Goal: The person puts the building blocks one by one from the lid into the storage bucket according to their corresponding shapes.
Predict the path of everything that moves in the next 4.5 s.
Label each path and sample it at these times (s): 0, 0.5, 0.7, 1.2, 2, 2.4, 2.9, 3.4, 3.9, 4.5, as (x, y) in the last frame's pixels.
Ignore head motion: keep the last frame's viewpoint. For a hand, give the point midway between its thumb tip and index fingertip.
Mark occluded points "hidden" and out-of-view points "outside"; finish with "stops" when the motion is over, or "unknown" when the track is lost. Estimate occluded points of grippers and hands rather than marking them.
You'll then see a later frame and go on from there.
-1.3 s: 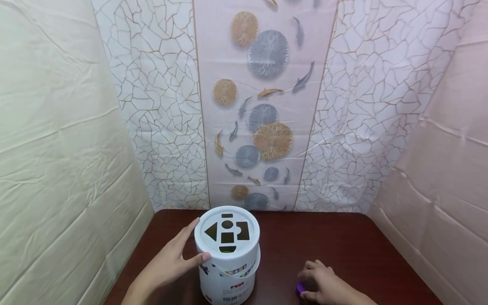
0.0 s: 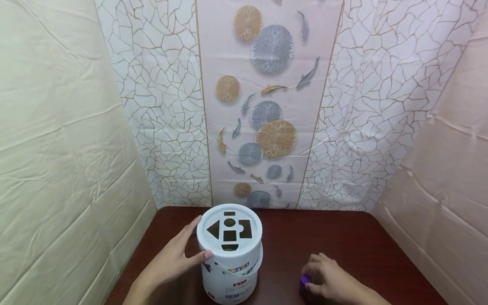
purple cylinder block: (306, 280) (304, 270) (303, 262) (296, 248) (276, 237) (267, 234) (257, 229) (242, 223) (232, 218) (228, 218)
right hand: (306, 281) (307, 270) (305, 261) (298, 246) (280, 235) (271, 232) (259, 228) (246, 221) (238, 216) (235, 217)

